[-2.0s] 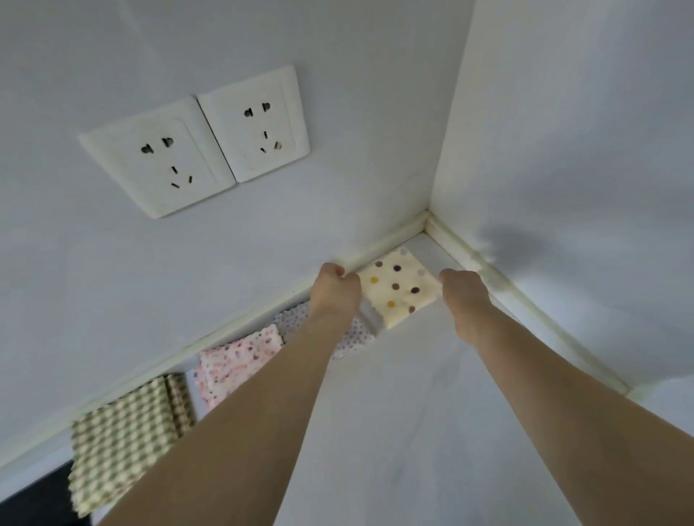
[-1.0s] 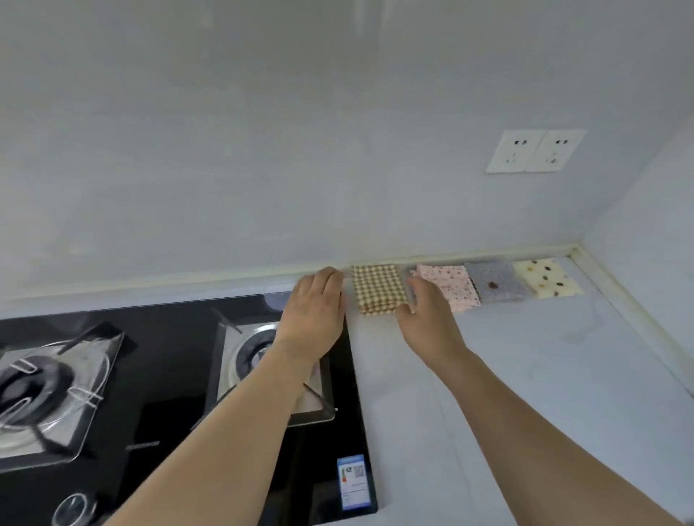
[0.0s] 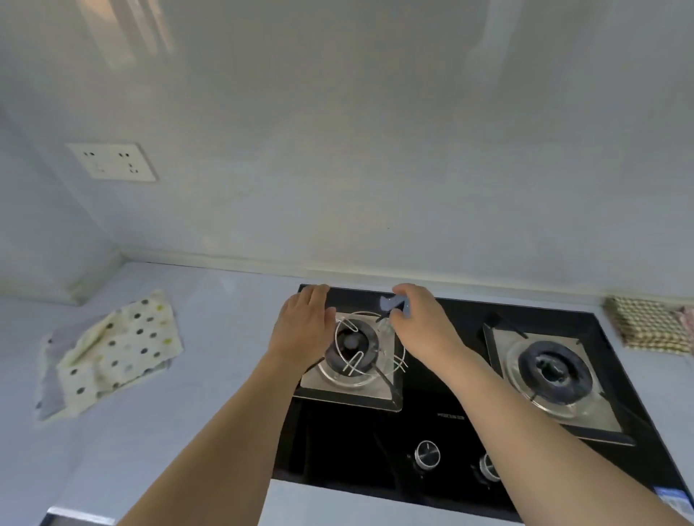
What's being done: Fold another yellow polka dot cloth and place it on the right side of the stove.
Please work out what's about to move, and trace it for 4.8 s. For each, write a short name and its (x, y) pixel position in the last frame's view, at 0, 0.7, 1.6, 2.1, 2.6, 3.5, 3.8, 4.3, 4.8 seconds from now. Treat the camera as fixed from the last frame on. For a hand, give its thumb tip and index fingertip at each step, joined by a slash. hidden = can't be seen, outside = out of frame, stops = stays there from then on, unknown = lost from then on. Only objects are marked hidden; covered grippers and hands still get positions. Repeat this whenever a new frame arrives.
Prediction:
yellow polka dot cloth: (121, 347) (121, 347) (121, 347) (124, 334) (124, 334) (117, 378) (167, 391) (172, 418) (170, 422)
left hand: (329, 307)/(325, 286) (131, 342)/(144, 332) (141, 362)/(147, 362) (135, 355)/(142, 356) (137, 351)/(134, 364) outside (46, 372)/(55, 373) (74, 468)/(89, 465) (67, 459)/(79, 462)
right hand: (394, 307)/(393, 284) (177, 321)/(173, 309) (180, 348)/(176, 348) (170, 345)/(163, 345) (166, 343)/(163, 341) (83, 388)/(66, 397) (166, 360)/(154, 364) (196, 449)/(185, 454) (187, 455)/(183, 453)

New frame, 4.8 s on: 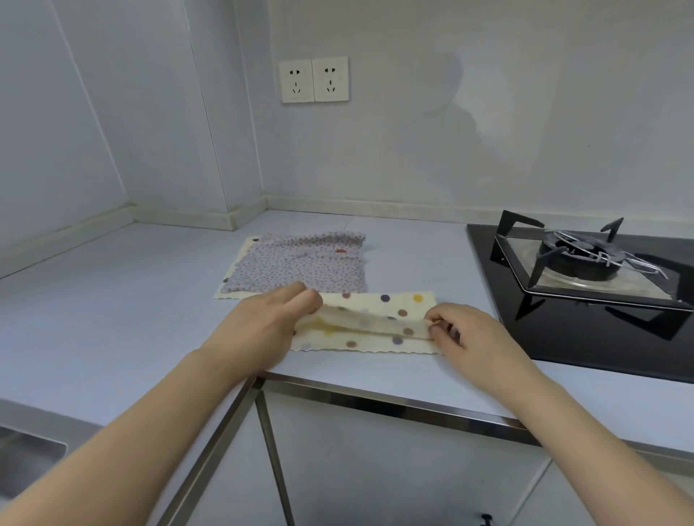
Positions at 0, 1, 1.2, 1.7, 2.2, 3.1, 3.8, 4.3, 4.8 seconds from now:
yellow polka dot cloth: (367, 322) (373, 299) (379, 296) (401, 307) (391, 315) (393, 335) (367, 320) (366, 324) (374, 320)
left hand: (280, 315)/(306, 309) (309, 280)/(306, 293) (306, 260)/(295, 282) (321, 265)/(308, 287) (314, 265)/(297, 292) (314, 315)/(310, 322) (313, 304)/(312, 306) (313, 302)/(313, 303) (366, 333)/(354, 303)
right hand: (432, 326)/(425, 326) (447, 297)/(443, 308) (461, 262)/(458, 269) (491, 255)/(485, 237) (492, 261)/(491, 288) (459, 271)/(449, 273) (419, 266)/(406, 257) (374, 305)/(370, 290) (385, 308)/(385, 285)

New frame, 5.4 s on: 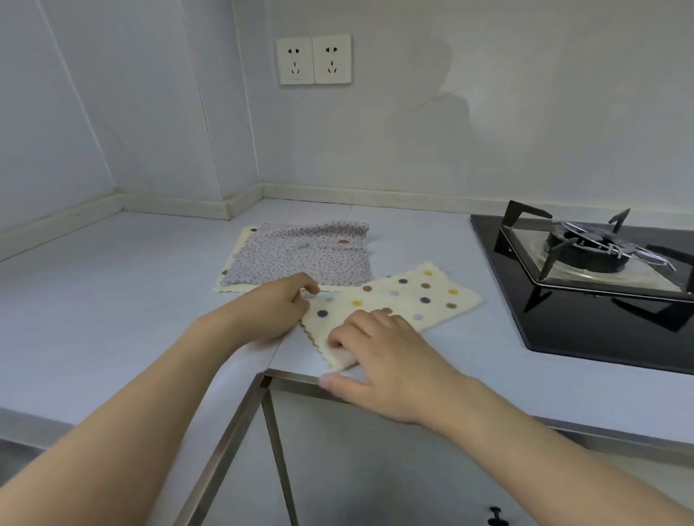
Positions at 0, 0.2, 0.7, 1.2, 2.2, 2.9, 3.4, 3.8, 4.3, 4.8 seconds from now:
yellow polka dot cloth: (385, 305) (384, 313) (383, 330) (419, 310) (436, 307) (424, 300) (425, 306) (430, 307) (433, 289) (431, 278)
left hand: (302, 297)/(319, 292) (298, 309)/(317, 316) (321, 339)/(330, 325) (393, 274)/(387, 280) (448, 318)/(422, 309) (418, 333)/(408, 316) (427, 328)/(408, 305) (396, 277)/(393, 269) (409, 253)/(413, 259) (404, 242)/(403, 249)
right hand: (323, 374)/(333, 342) (318, 398)/(338, 357) (397, 323)/(397, 332) (459, 290)/(459, 296) (466, 294)/(457, 293) (469, 295)/(463, 294) (464, 288)/(470, 307) (462, 290)/(455, 268) (474, 273)/(502, 231) (461, 275)/(467, 254)

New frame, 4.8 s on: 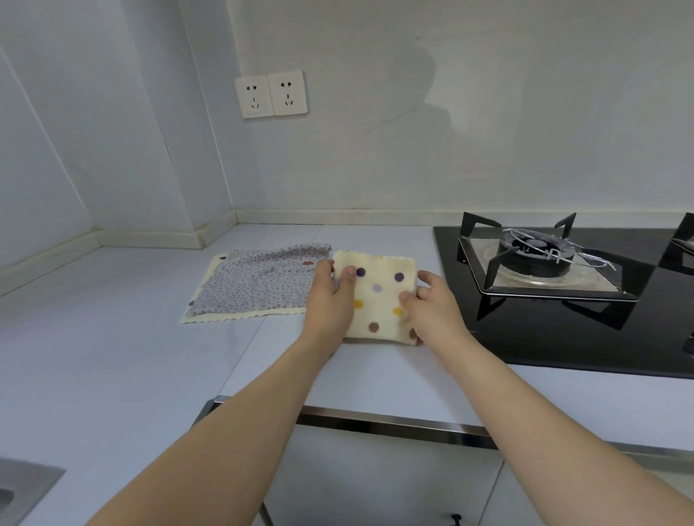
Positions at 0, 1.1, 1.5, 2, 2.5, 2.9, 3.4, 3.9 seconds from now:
yellow polka dot cloth: (376, 297) (590, 112) outside outside outside outside outside outside
left hand: (348, 265)/(348, 272) (543, 89)/(547, 100) outside outside outside outside outside outside
right hand: (405, 291)/(414, 271) (654, 92)/(624, 117) outside outside outside outside outside outside

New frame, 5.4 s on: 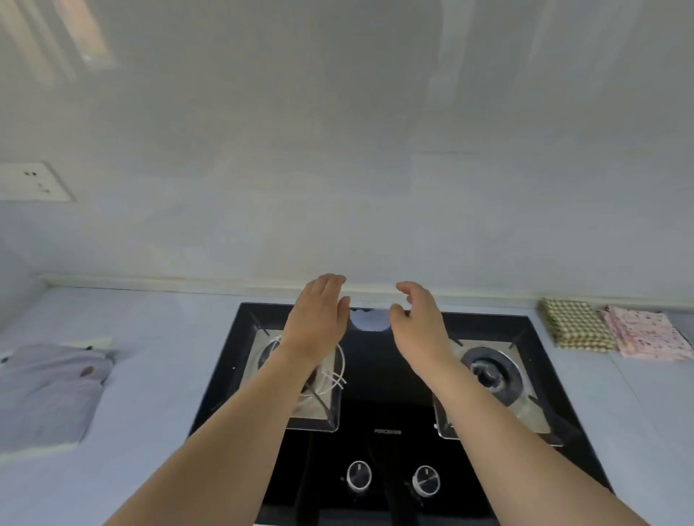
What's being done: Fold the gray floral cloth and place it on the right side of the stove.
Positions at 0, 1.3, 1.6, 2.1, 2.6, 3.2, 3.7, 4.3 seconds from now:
gray floral cloth: (46, 396) (21, 399) (18, 412) (11, 412) (4, 412) outside (26, 489) (34, 494)
left hand: (343, 295)/(341, 277) (36, 444)/(47, 431) (31, 447)/(43, 435) (34, 425)/(37, 431) (35, 425)/(44, 419) outside outside outside
right hand: (396, 303)/(397, 278) (69, 424)/(70, 420) (55, 443)/(64, 429) (61, 440)/(63, 430) (63, 409)/(59, 410) outside (67, 413)/(60, 412) (102, 481)/(92, 480)

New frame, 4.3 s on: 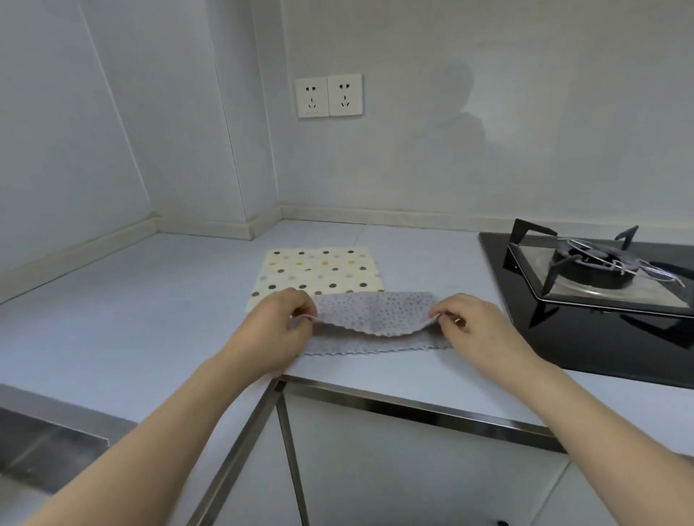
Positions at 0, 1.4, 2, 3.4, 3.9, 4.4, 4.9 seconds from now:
gray floral cloth: (371, 320) (382, 325) (400, 313) (396, 334) stops
left hand: (303, 316)/(316, 316) (315, 308)/(314, 317) (326, 289)/(315, 303) (340, 304)/(328, 318) (346, 309)/(342, 309) (343, 306)/(344, 308) (340, 309)/(340, 312)
right hand: (443, 319)/(427, 320) (459, 314)/(450, 314) (494, 265)/(482, 267) (430, 304)/(440, 286) stops

